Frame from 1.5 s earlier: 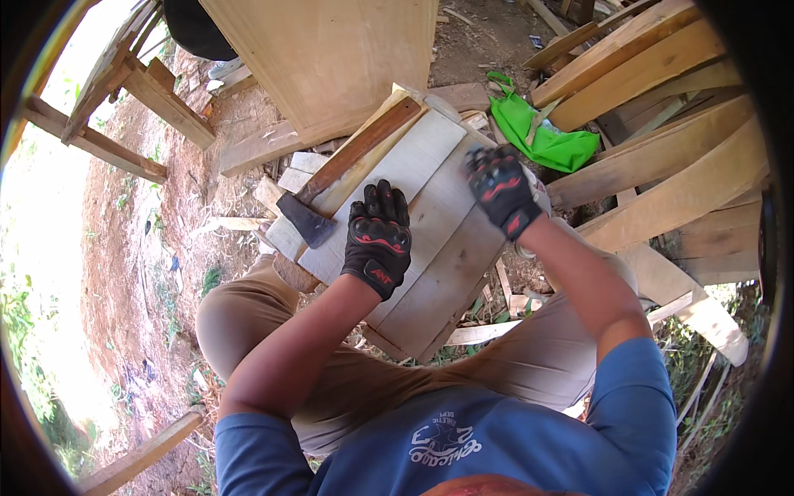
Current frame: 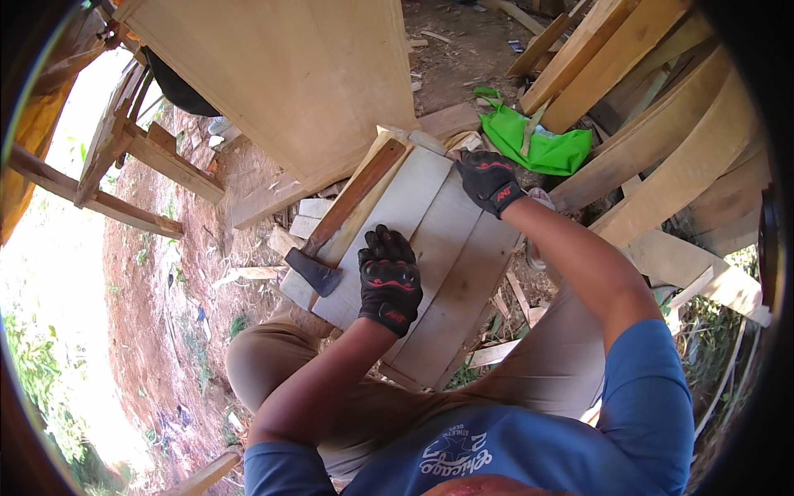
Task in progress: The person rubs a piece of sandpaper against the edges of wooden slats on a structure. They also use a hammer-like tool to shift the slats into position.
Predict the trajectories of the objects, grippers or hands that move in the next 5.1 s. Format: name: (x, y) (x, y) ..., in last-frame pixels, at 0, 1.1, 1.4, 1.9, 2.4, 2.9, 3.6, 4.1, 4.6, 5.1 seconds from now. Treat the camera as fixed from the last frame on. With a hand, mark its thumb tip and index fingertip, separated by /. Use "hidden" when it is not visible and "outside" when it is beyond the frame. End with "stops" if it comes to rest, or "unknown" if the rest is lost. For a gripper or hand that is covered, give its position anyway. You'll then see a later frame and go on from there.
right hand: (458, 158)/(468, 164) (455, 150)/(464, 158) (456, 154)/(464, 161) (459, 151)/(467, 154) (456, 149)/(465, 153) (477, 133)/(488, 137) (462, 150)/(467, 150) (465, 150)/(474, 154) (459, 150)/(474, 159) (460, 156)/(465, 152)

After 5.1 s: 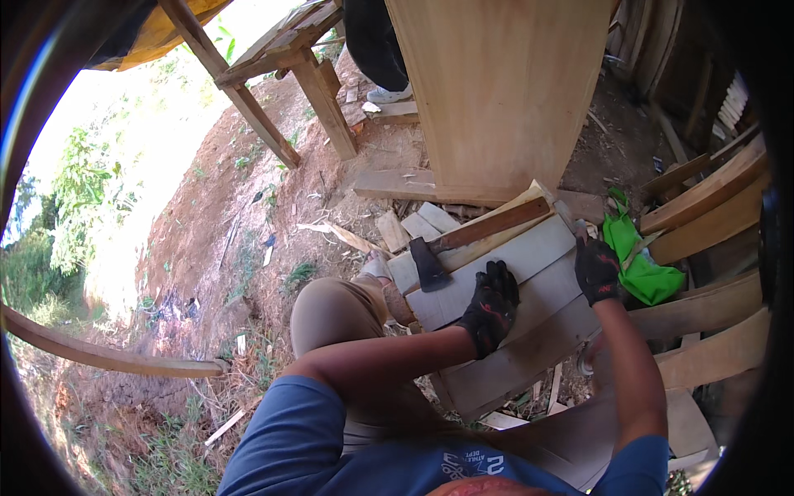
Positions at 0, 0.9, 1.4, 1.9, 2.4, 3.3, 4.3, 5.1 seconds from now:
piece of reddish sandpaper: (583, 232) (591, 235) (584, 235) (594, 235) (602, 243) (604, 244) stops
right hand: (580, 241)/(585, 240) (588, 242)/(595, 253) (583, 238)/(591, 250) (590, 248)/(595, 262) (596, 260)/(603, 274) (596, 255)/(601, 267) (599, 264)/(605, 260) (609, 254)/(612, 253)

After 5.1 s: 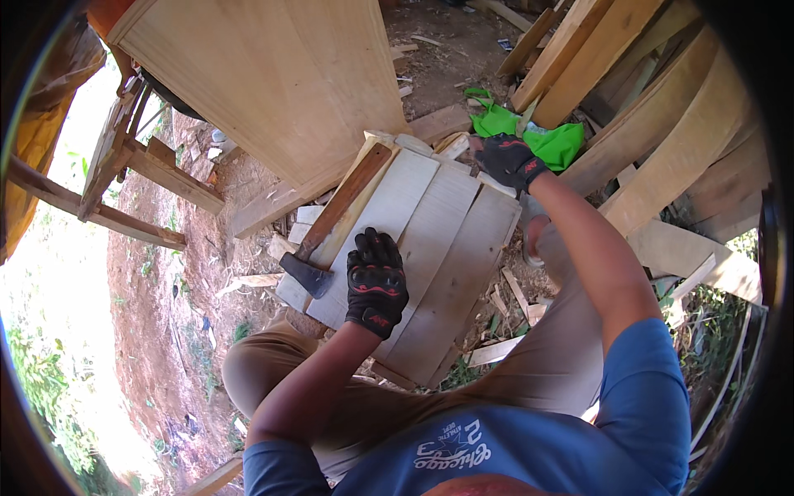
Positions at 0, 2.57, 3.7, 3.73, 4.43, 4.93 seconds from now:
wooden slatted crate: (399, 254) (399, 254) (407, 232) (388, 240) stops
piece of reddish sandpaper: (475, 144) hidden hidden hidden (499, 239) (494, 234)
left hand: (390, 271)/(381, 235) (240, 264)/(230, 262) (274, 202)/(275, 196) (263, 206)/(265, 200) (315, 217)/(300, 194) (392, 248)/(377, 245)
right hand: (479, 152)/(484, 149) (496, 127)/(506, 138) (502, 210)/(499, 217) (492, 217)/(488, 227) (483, 253)/(493, 257) (482, 247)/(495, 250)

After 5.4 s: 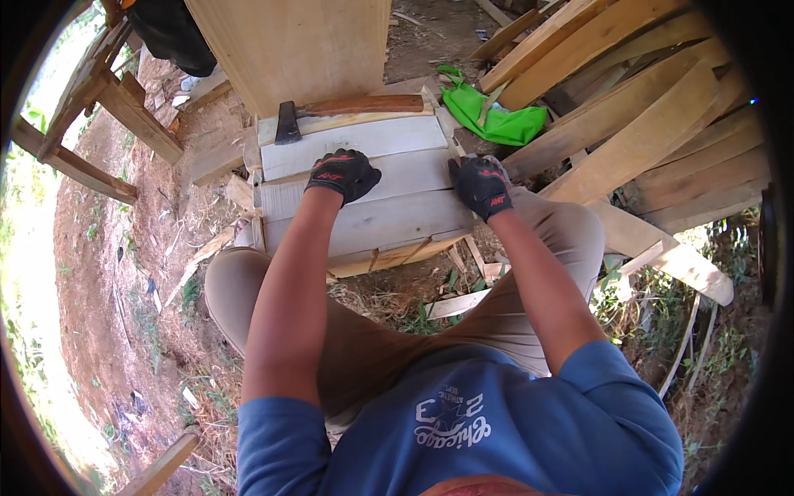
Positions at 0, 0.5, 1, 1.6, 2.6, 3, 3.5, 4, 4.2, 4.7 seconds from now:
piece of reddish sandpaper: (469, 179) (472, 179) (474, 179) hidden hidden hidden hidden (480, 160) (486, 157) (420, 192)
left hand: (374, 177)/(357, 176) (378, 169)/(356, 176) (375, 169)/(354, 180) (376, 170)/(357, 184) (376, 167)/(356, 184) (370, 172)/(352, 188) (370, 170)/(350, 186) (376, 167)/(360, 179) (398, 153)/(381, 168) (416, 148)/(408, 120)
right hand: (454, 167)/(464, 178) (451, 168)/(458, 175) (463, 181)/(470, 187) (462, 180)/(468, 185) (460, 177)/(465, 188) (460, 195)/(465, 201) (464, 199)/(470, 208) (484, 136)/(475, 138) (499, 128)/(488, 131) (424, 163)/(400, 154)

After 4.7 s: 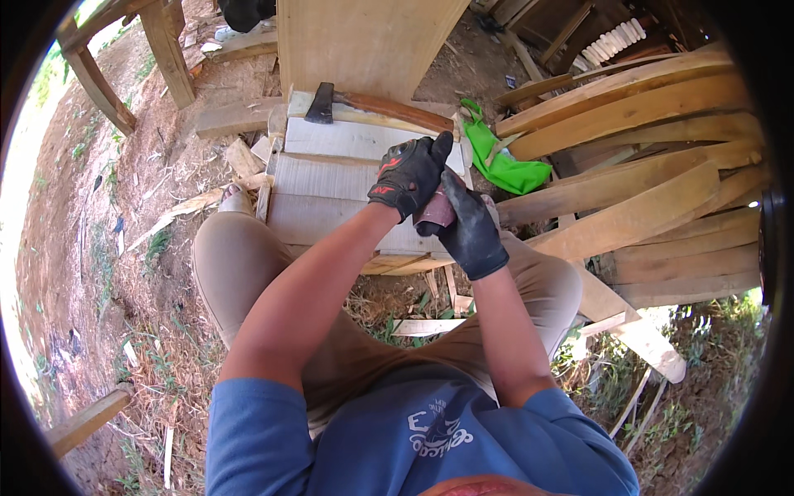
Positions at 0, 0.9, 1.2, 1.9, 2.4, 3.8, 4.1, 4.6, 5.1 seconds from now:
piece of reddish sandpaper: (437, 208) (482, 211) (484, 204) (471, 171) (462, 144) (458, 129) stops
left hand: (445, 168)/(445, 140) (404, 169)/(396, 169) (408, 168)/(399, 169) (407, 166)/(398, 169) (408, 171)/(398, 172) (403, 177)/(385, 174) stops
right hand: (451, 183)/(430, 168) (467, 226)/(476, 220) (470, 211)/(478, 209) (465, 174)/(470, 173) (461, 154)/(468, 159) (448, 138)/(448, 144) stops

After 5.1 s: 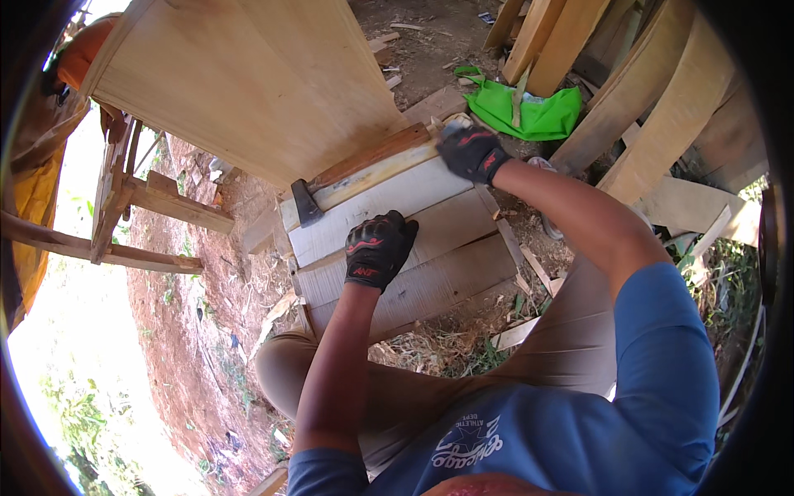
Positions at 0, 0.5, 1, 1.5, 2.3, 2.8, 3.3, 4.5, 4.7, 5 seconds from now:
hatchet with wooden handle: (356, 162) (356, 162) (356, 162) (356, 162) (356, 162) (356, 162) (355, 188) (354, 197) stops
piece of reddish sandpaper: (448, 130) (457, 127) (463, 148) (465, 142) hidden hidden hidden (408, 130) (421, 108) (439, 79)
right hand: (443, 149)/(448, 150) (450, 142)/(458, 144) (466, 162)/(472, 167) (463, 154)/(473, 153) (435, 117)/(440, 119) (431, 115)/(436, 115) (436, 170)/(438, 166) (404, 147)/(409, 148) (416, 126)/(423, 128) (430, 92)/(436, 89)

